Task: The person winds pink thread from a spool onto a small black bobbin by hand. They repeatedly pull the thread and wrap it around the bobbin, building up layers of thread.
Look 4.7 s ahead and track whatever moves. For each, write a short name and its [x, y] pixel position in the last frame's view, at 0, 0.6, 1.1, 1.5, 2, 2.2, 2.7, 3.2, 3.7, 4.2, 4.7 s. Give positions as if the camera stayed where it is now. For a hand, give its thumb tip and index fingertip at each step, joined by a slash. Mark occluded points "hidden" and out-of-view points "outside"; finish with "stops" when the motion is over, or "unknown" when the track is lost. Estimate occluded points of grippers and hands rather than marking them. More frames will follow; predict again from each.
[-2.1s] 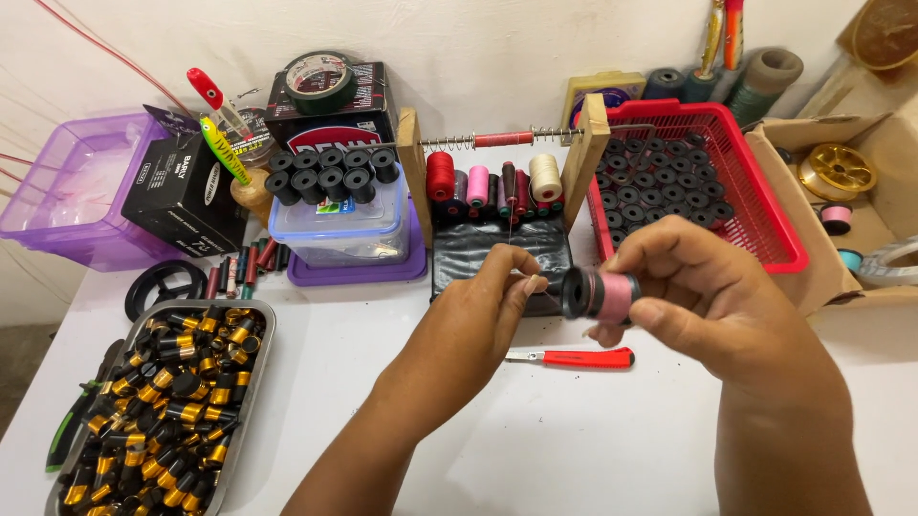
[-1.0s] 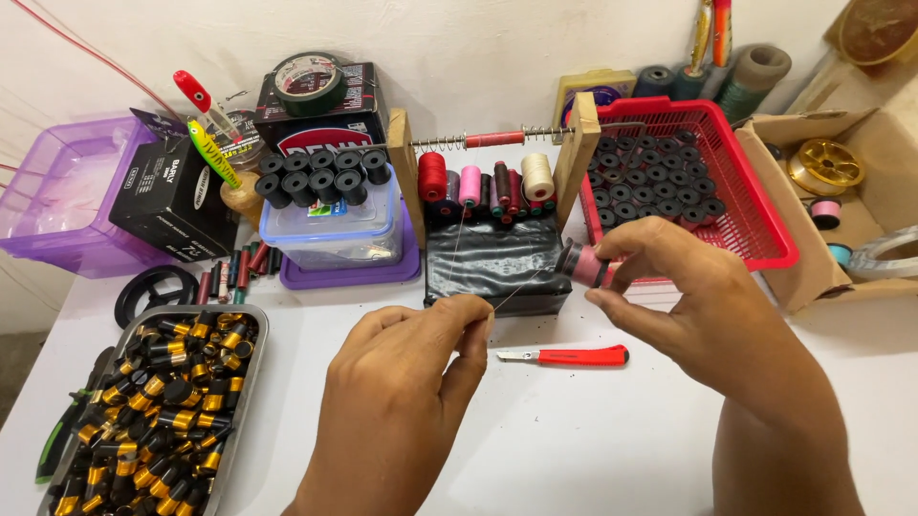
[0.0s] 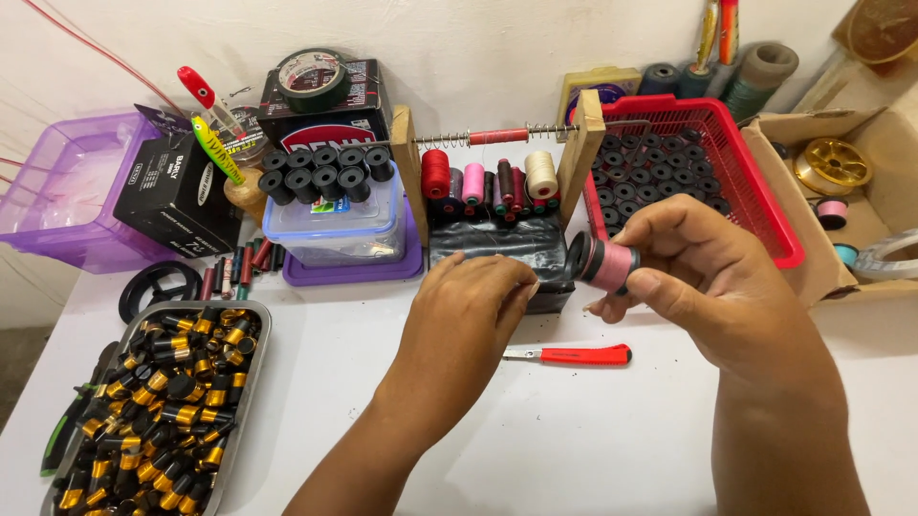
black bobbin with pink thread: [604, 264] [583, 365] [561, 301] [596, 237] [609, 243] [597, 259] [580, 288] [559, 364] [578, 253] [603, 228] [597, 248]
left hand: [528, 287]/[527, 296] [512, 260]/[517, 258] [468, 278]/[471, 271] [498, 313]/[494, 320] [521, 292]/[515, 305] [528, 288]/[520, 301] [524, 279]/[518, 285] [484, 241]/[484, 243] [486, 300]/[489, 297] [500, 294]/[494, 305] [519, 285]/[518, 289]
right hand: [635, 281]/[622, 249] [618, 373]/[595, 345] [575, 332]/[574, 305] [599, 270]/[614, 237] [629, 274]/[630, 235] [622, 283]/[621, 248] [609, 313]/[600, 274] [592, 388]/[571, 356] [584, 289]/[591, 257] [610, 268]/[630, 225] [620, 277]/[623, 238]

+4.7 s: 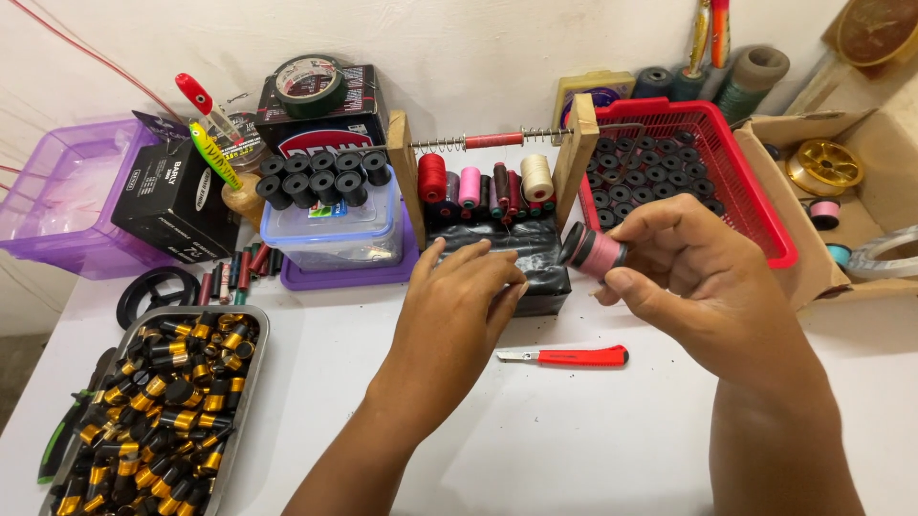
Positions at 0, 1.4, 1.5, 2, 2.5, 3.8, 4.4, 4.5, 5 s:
black bobbin with pink thread: [592, 252] [562, 300] [568, 279] [588, 245] [589, 239] [604, 215] [574, 253] [568, 259] [553, 284]
left hand: [516, 289]/[516, 293] [471, 275]/[471, 274] [474, 293]/[477, 295] [489, 318]/[490, 325] [485, 308]/[488, 315] [510, 298]/[505, 305] [516, 286]/[513, 288] [514, 285]/[509, 285] [507, 274]/[503, 272]
right hand: [616, 281]/[619, 242] [577, 330]/[576, 306] [580, 312]/[584, 282] [600, 281]/[605, 245] [600, 272]/[602, 243] [616, 246]/[625, 203] [588, 248]/[580, 251] [581, 251]/[574, 258] [576, 282]/[564, 279]

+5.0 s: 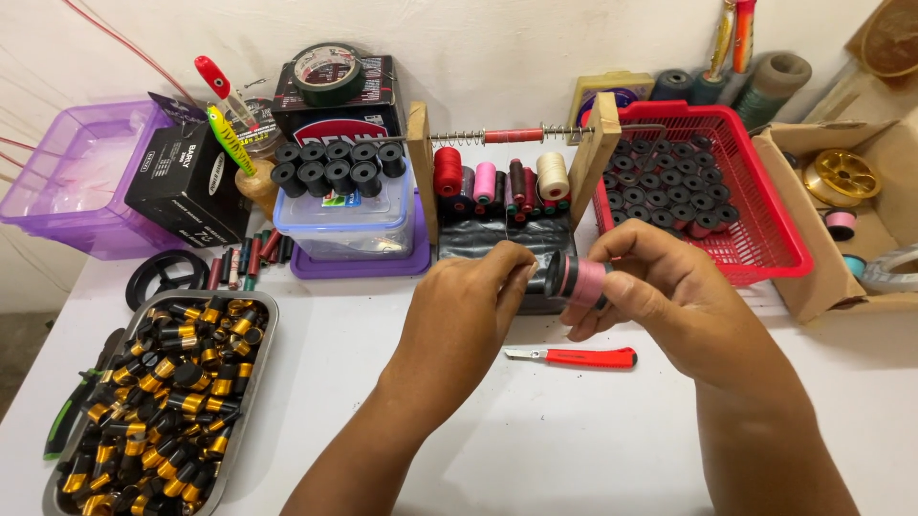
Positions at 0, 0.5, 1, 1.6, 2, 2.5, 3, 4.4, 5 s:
black bobbin with pink thread: [579, 281] [553, 341] [591, 254] [609, 251] [598, 270] [590, 300] [564, 359] [633, 231] [632, 220]
left hand: [529, 270]/[525, 268] [481, 237]/[484, 228] [499, 299]/[499, 307] [523, 297]/[512, 313] [536, 291]/[527, 302] [537, 280]/[538, 279] [487, 264]/[487, 248] [522, 313]/[514, 323] [534, 302]/[524, 313]
right hand: [604, 280]/[590, 277] [568, 371]/[565, 341] [594, 289]/[602, 250] [621, 287]/[634, 250] [618, 294]/[620, 265] [616, 313]/[606, 289] [583, 393]/[588, 361] [644, 264]/[665, 222] [637, 261]/[657, 210]

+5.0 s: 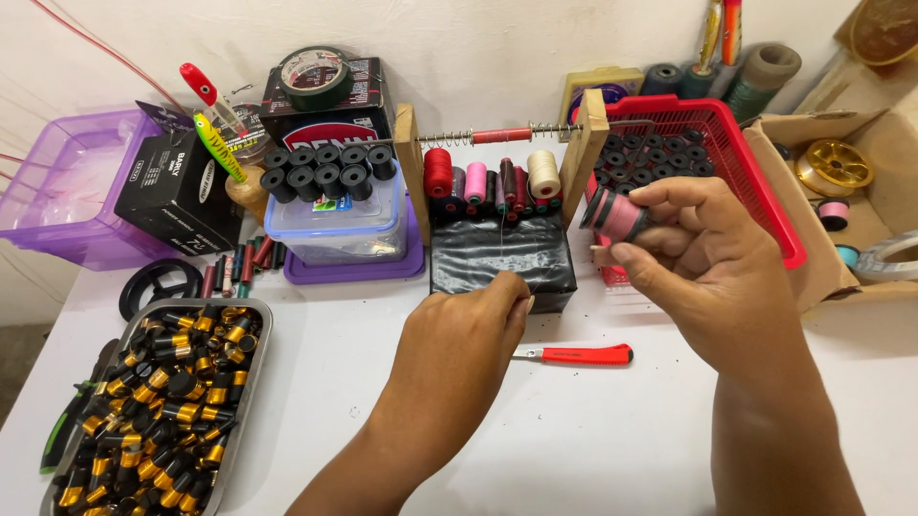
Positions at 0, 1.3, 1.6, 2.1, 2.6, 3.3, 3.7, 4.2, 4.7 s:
black bobbin with pink thread: [614, 216] [552, 316] [534, 323] [558, 257] [604, 225] [616, 222] [595, 248] [563, 307] [533, 345]
left hand: [520, 300]/[510, 312] [495, 259]/[488, 264] [463, 245]/[462, 244] [475, 301]/[472, 311] [512, 317]/[493, 300] [502, 305]/[493, 312] [510, 293]/[500, 299] [503, 273]/[495, 278] [446, 253]/[447, 252]
right hand: [620, 257]/[638, 206] [578, 326]/[564, 303] [549, 358]/[546, 324] [565, 296]/[573, 250] [604, 267]/[633, 219] [636, 238]/[634, 218] [618, 241]/[609, 249] [592, 313]/[576, 295] [549, 370]/[549, 343]

